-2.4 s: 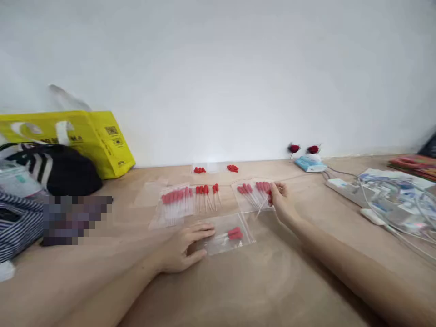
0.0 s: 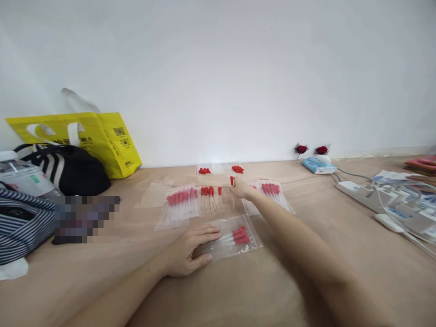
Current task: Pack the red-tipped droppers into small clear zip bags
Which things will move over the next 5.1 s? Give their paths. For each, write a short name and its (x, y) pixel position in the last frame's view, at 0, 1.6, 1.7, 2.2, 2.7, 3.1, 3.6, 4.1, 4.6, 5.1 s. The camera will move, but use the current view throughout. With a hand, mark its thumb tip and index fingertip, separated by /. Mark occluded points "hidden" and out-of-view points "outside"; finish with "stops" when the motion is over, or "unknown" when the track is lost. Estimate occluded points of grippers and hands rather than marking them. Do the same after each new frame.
red-tipped dropper: (233, 190) (234, 230) (233, 230) hidden hidden hidden hidden hidden hidden hidden
red-tipped dropper: (220, 197) (220, 197) (220, 197) (220, 197) (245, 202) (268, 207) (252, 214) (234, 224) (229, 230) hidden
left hand: (211, 258)/(224, 237) (211, 256)/(222, 228) (211, 256)/(222, 229) (212, 258)/(223, 236) (211, 259)/(222, 238) (213, 257)/(222, 237) (213, 250)/(220, 224) (213, 255)/(221, 227) (214, 255)/(222, 232) (209, 238)/(219, 227)
right hand: (232, 186)/(232, 181) (242, 218)/(245, 221) (241, 221)/(243, 227) (235, 196)/(235, 195) unknown

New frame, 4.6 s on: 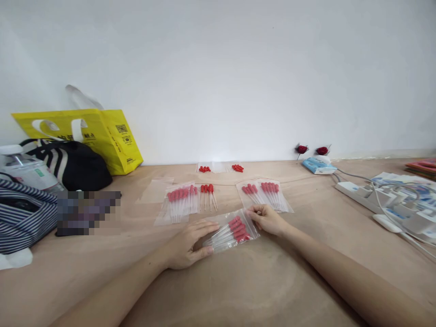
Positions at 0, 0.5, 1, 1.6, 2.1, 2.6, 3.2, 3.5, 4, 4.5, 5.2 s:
clear zip bag: (230, 231) (230, 228) (237, 198) stops
clear zip bag: (156, 191) (156, 191) (156, 191) (159, 189) (149, 176) (209, 237) (212, 232) (212, 232) (224, 229) stops
red-tipped dropper: (213, 194) (213, 194) (213, 194) (213, 194) (226, 191) (264, 210) (249, 214) (246, 219) (239, 225) (231, 230) (223, 234)
left hand: (212, 250)/(221, 228) (208, 234)/(218, 223) (157, 191)/(148, 190) (155, 192)/(144, 192) (147, 185)/(146, 183) (196, 229)/(204, 215) (217, 247)/(225, 231) (215, 244)/(225, 229) (221, 240)/(226, 225) (213, 246)/(218, 226) (206, 242)/(212, 227)
right hand: (244, 212)/(249, 223) (243, 219)/(250, 221) (245, 181)/(243, 179) (215, 203)/(216, 198) (231, 195)/(228, 198) (266, 194)/(266, 201) (255, 215)/(249, 217) (254, 220)/(248, 222) (245, 229)/(241, 228) (241, 229)/(241, 221) (240, 211)/(239, 213)

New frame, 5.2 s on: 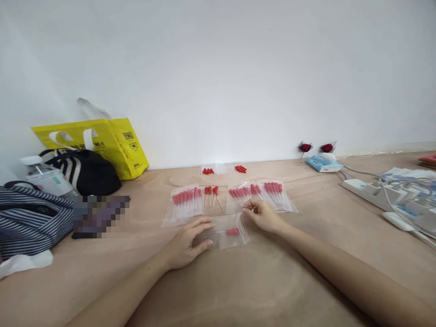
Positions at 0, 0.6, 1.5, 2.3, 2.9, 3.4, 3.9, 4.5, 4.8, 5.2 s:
red-tipped dropper: (218, 197) (218, 194) (248, 212) (234, 227) (230, 234) hidden hidden hidden hidden hidden
red-tipped dropper: (214, 198) (214, 198) (214, 198) (214, 198) (214, 198) (221, 197) (258, 206) (234, 225) (231, 228) (230, 229)
left hand: (210, 242)/(216, 227) (207, 246)/(215, 234) (208, 246)/(213, 230) (213, 249)/(219, 228) stops
right hand: (243, 211)/(242, 214) (214, 187)/(217, 191) (256, 201)/(259, 205) (241, 224)/(246, 227) (232, 204)/(235, 205) (225, 189)/(226, 181) (260, 203)/(267, 196) (240, 219)/(242, 223) (242, 220)/(248, 231) (227, 196)/(226, 198)

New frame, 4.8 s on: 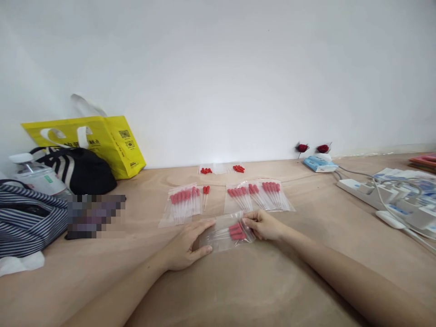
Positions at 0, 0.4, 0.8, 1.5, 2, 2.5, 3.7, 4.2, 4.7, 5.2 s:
red-tipped dropper: (207, 196) (207, 196) (207, 195) (259, 203) (264, 211) (260, 213) (231, 230) hidden hidden hidden
red-tipped dropper: (204, 196) (204, 196) (204, 196) (246, 209) (250, 218) (250, 218) (248, 217) (270, 210) (243, 220) (232, 223)
left hand: (210, 248)/(216, 224) (211, 249)/(218, 230) (209, 251)/(218, 232) (211, 251)/(220, 232) (212, 251)/(221, 232) (212, 251)/(220, 230) (212, 251)/(220, 232) (211, 250)/(220, 231) (210, 250)/(218, 218) (210, 249)/(218, 218)
right hand: (241, 220)/(247, 231) (226, 195)/(225, 198) (205, 193)/(206, 194) (249, 198)/(253, 200) (274, 201)/(275, 205) (270, 203)/(272, 205) (252, 218)/(253, 216) (279, 208)/(279, 210) (255, 218)/(254, 216) (240, 217)/(242, 213)

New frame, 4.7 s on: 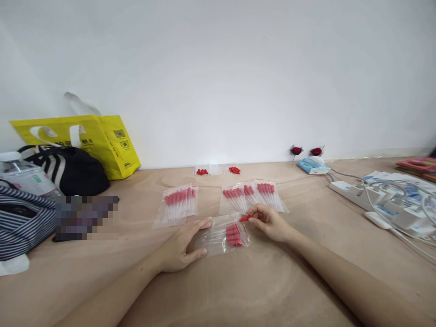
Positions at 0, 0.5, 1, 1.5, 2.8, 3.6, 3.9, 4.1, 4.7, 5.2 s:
clear zip bag: (224, 233) (225, 233) (225, 236) (225, 215) (215, 206) stops
red-tipped dropper: (238, 221) (227, 224) (225, 229) hidden hidden hidden hidden hidden hidden hidden
left hand: (204, 251)/(212, 219) (204, 251)/(212, 219) (205, 253)/(218, 231) (208, 217)/(212, 211) (208, 222)/(207, 224) (207, 217)/(208, 218) (207, 218)/(208, 219) (208, 218)/(208, 220) (209, 217)/(207, 221) (208, 217)/(203, 223)
right hand: (250, 220)/(248, 217) (235, 218)/(237, 214) (240, 221)/(235, 217) (243, 216)/(241, 219) (221, 231)/(215, 222) (230, 212)/(234, 216) (231, 212)/(236, 217) (226, 214)/(228, 215) (218, 217)/(222, 220) (231, 213)/(232, 216)

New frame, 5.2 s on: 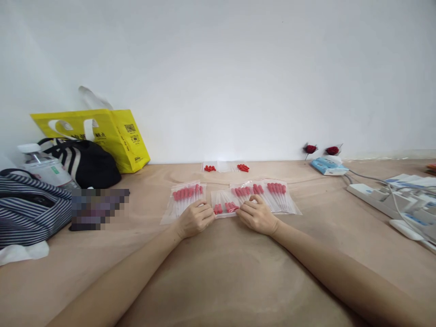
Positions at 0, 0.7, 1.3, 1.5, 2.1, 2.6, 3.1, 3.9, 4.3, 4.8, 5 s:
clear zip bag: (243, 193) (243, 193) (243, 193) (243, 193) (243, 193) (243, 193) (243, 193) (243, 193) (245, 200) (248, 224) (249, 227)
clear zip bag: (223, 203) (220, 202) (220, 202) (219, 201) (218, 202) (220, 202) (222, 201) (221, 197) (217, 194) stops
left hand: (216, 214)/(210, 221) (219, 215)/(219, 217) (218, 214)/(219, 214) (224, 214)/(225, 215) (224, 214)/(224, 216) (216, 211)/(216, 214) (206, 212)/(207, 214) (217, 209)/(216, 211) (224, 214)/(225, 203) (232, 226)/(236, 215) (237, 237)/(242, 225)
right hand: (240, 212)/(240, 215) (224, 216)/(227, 218) (237, 210)/(238, 213) (232, 213)/(234, 215) (231, 213)/(233, 217) (238, 211)/(238, 214) (241, 209)/(241, 212) (232, 209)/(231, 205) (248, 222)/(245, 217) (259, 239)/(252, 233) (256, 202)/(257, 203)

